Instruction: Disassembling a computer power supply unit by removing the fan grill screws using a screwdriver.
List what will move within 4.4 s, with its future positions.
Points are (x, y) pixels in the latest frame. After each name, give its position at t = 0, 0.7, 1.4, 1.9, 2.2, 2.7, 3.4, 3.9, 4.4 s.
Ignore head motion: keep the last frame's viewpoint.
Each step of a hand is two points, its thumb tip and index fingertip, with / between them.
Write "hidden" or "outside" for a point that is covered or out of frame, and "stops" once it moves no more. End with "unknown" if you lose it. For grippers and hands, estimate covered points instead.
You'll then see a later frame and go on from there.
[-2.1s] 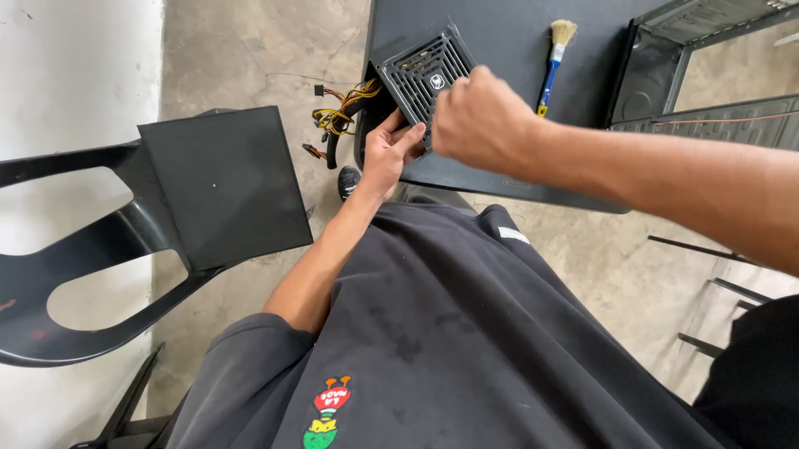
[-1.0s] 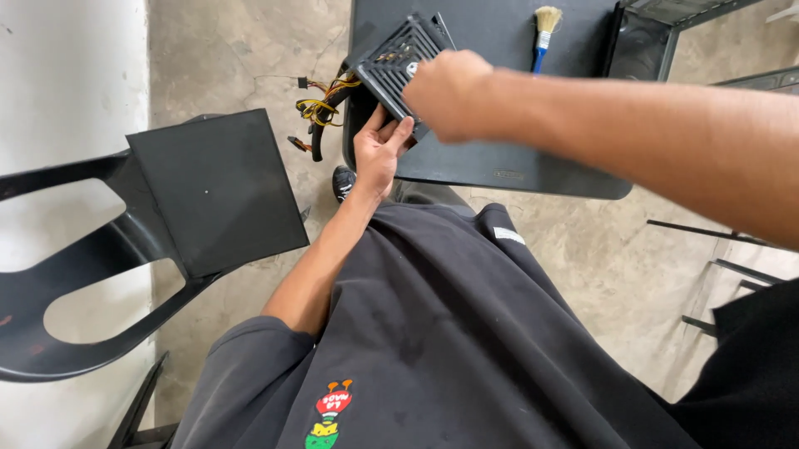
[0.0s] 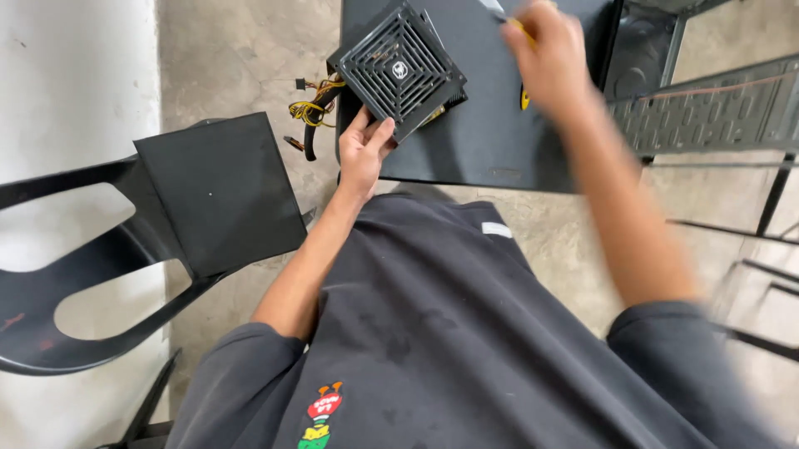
black power supply unit with cables: (398, 72) (453, 92) (467, 99) (472, 102) (476, 110) (476, 106) (480, 102) (471, 101) (473, 101)
yellow-handled screwdriver: (512, 24) (525, 92) stops
left hand: (390, 121)/(385, 96) (464, 142)/(437, 124) (367, 156)/(356, 130) (419, 183)/(397, 167) (412, 181)/(401, 184) (435, 87)/(423, 82) (450, 69)/(444, 71) (445, 72)/(437, 75) (445, 77)/(438, 59)
right hand: (508, 27)/(520, 34) (496, 115)/(493, 116) (503, 121)/(498, 119) (514, 113)/(498, 107) (515, 123)/(513, 113) (515, 124)/(515, 112) (513, 124)/(522, 110) (501, 121)/(511, 111) (502, 122)/(506, 112)

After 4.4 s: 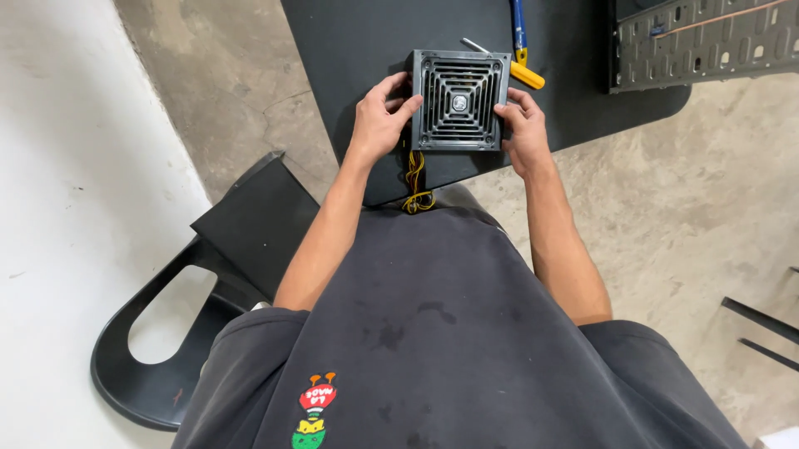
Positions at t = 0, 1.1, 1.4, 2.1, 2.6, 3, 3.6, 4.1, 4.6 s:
black power supply unit with cables: (458, 101) (387, 106) (366, 104) (365, 103) (368, 103) (385, 104) (392, 105) (402, 101) (413, 101)
left hand: (419, 97)/(407, 74) (365, 114)/(344, 60) (379, 102)/(336, 41) (372, 99)/(329, 41) (381, 90)/(340, 42) (386, 78)/(359, 46) (436, 153)/(387, 58) (451, 142)/(378, 54) (431, 154)/(408, 50)
right hand: (498, 107)/(499, 92) (405, 120)/(420, 66) (391, 106)/(395, 50) (391, 109)/(390, 51) (392, 109)/(391, 48) (420, 110)/(411, 79) (427, 117)/(417, 83) (435, 114)/(426, 87) (439, 114)/(431, 85)

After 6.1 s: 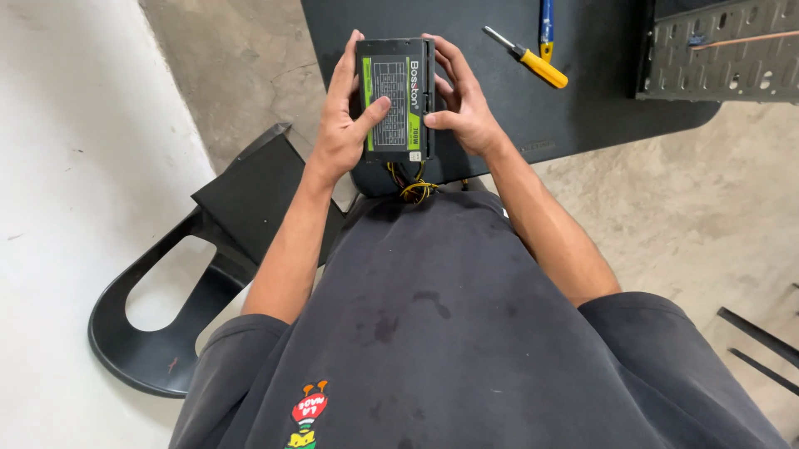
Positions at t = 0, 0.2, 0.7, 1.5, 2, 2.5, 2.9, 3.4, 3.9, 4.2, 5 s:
black power supply unit with cables: (396, 100) (394, 100) (398, 99) (398, 101) (408, 100) (451, 94) (498, 134) (506, 145) (471, 156) (488, 181) (498, 197)
left hand: (386, 97)/(355, 37) (386, 94)/(353, 37) (396, 94)/(358, 30) (420, 99)/(358, 33) (418, 89)/(366, 30) (414, 100)/(383, 78) (467, 154)/(445, 95) (427, 139)/(452, 56) (419, 144)/(430, 123) (442, 141)/(467, 135) (457, 151)/(485, 148)
right hand: (424, 118)/(427, 40) (425, 120)/(428, 40) (426, 123)/(430, 41) (432, 127)/(433, 44) (438, 121)/(444, 73) (478, 116)/(500, 80) (548, 145)/(502, 121) (512, 138)/(479, 108) (509, 147)/(503, 97) (492, 212)/(556, 115) (481, 221)/(518, 138)

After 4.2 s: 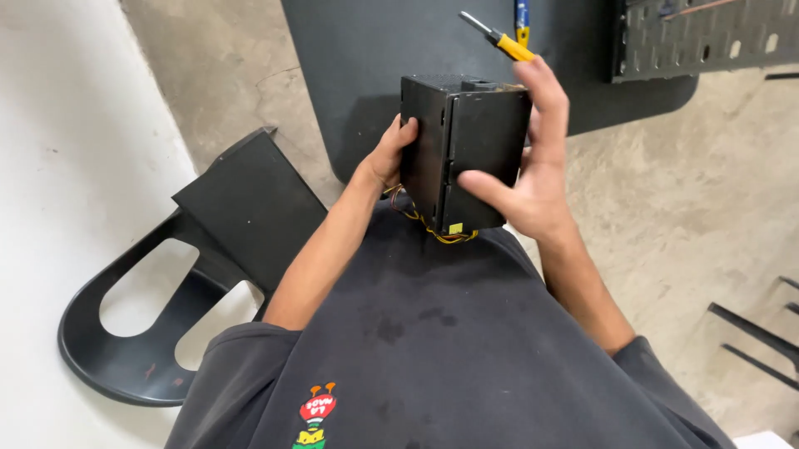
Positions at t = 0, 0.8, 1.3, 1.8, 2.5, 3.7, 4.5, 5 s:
black power supply unit with cables: (462, 152) (472, 166) (463, 162) (435, 108) (384, 87) (397, 78) stops
yellow-handled screwdriver: (502, 41) (502, 41) (502, 41) (502, 41) (502, 41) (504, 30) (460, 9) (399, 20)
small screw: hidden hidden hidden hidden hidden hidden outside (343, 18)
left hand: (417, 120)/(444, 117) (432, 126)/(461, 127) (434, 126)/(458, 125) (402, 87)/(425, 81) (349, 78)/(351, 60) outside outside (335, 15)/(347, 12)
right hand: (463, 173)/(521, 69) (452, 183)/(485, 95) (429, 190)/(502, 80) (404, 122)/(437, 46) (339, 130)/(334, 29) (514, 56)/(521, 35) (477, 47)/(475, 17) (445, 41)/(430, 18)

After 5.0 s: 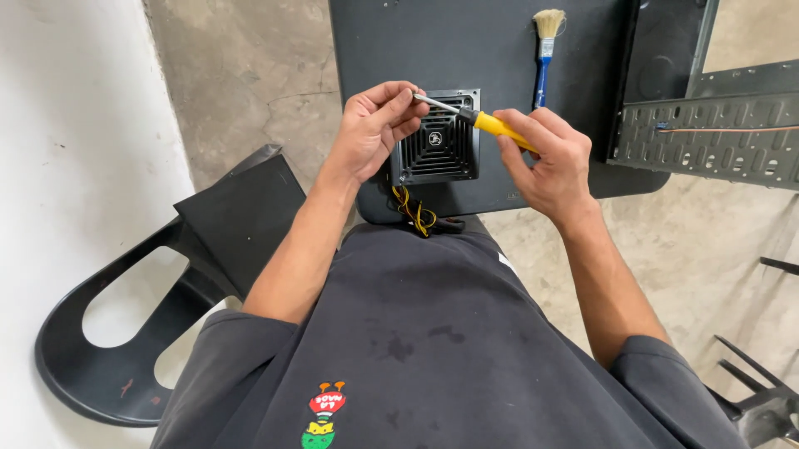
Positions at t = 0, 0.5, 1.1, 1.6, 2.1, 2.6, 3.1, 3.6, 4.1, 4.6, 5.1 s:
yellow-handled screwdriver: (479, 120) (464, 119) (444, 97) (445, 102) (433, 97) (409, 88) (411, 85) (430, 82) (431, 86) (428, 90) (422, 100)
small screw: (413, 95) (405, 101) (391, 90) (400, 96) (398, 97) (398, 96) (399, 94) (394, 95) (397, 96) stops
left hand: (408, 92)/(416, 91) (404, 102)/(407, 101) (389, 90)/(391, 90) (394, 98)/(396, 96) (393, 92)/(397, 99) (388, 98)/(397, 99) (394, 92)/(393, 97) (390, 95)/(389, 94) (397, 98)/(396, 98) stops
right hand: (503, 133)/(495, 115) (481, 127)/(480, 112) (463, 100)/(454, 103) (461, 103)/(456, 107) (446, 95)/(452, 102) (409, 84)/(438, 92) (419, 73)/(450, 86) (438, 77)/(446, 79) (441, 81)/(446, 82) (435, 86)/(445, 88) (424, 101)/(449, 107)

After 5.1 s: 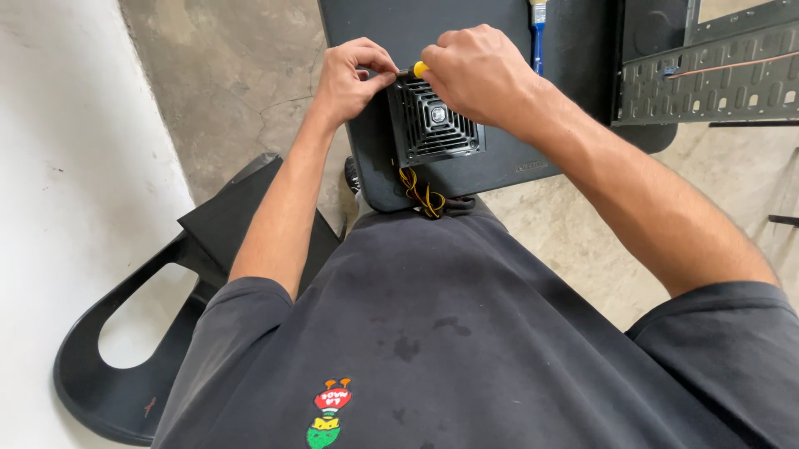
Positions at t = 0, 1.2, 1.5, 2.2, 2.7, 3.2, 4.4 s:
yellow-handled screwdriver: (421, 70) (407, 55) (406, 58) hidden hidden (402, 59) hidden
left hand: (396, 75)/(398, 75) (402, 70)/(403, 68) (400, 71)/(394, 62) (403, 69)/(399, 46) (392, 68)/(398, 63) (408, 106)/(401, 47) (397, 72)/(390, 74)
right hand: (424, 69)/(451, 73) (406, 50)/(425, 23) (423, 31)/(439, 43) (418, 23)/(426, 42) (411, 33)/(425, 50) (401, 37)/(427, 47) (406, 92)/(420, 56)

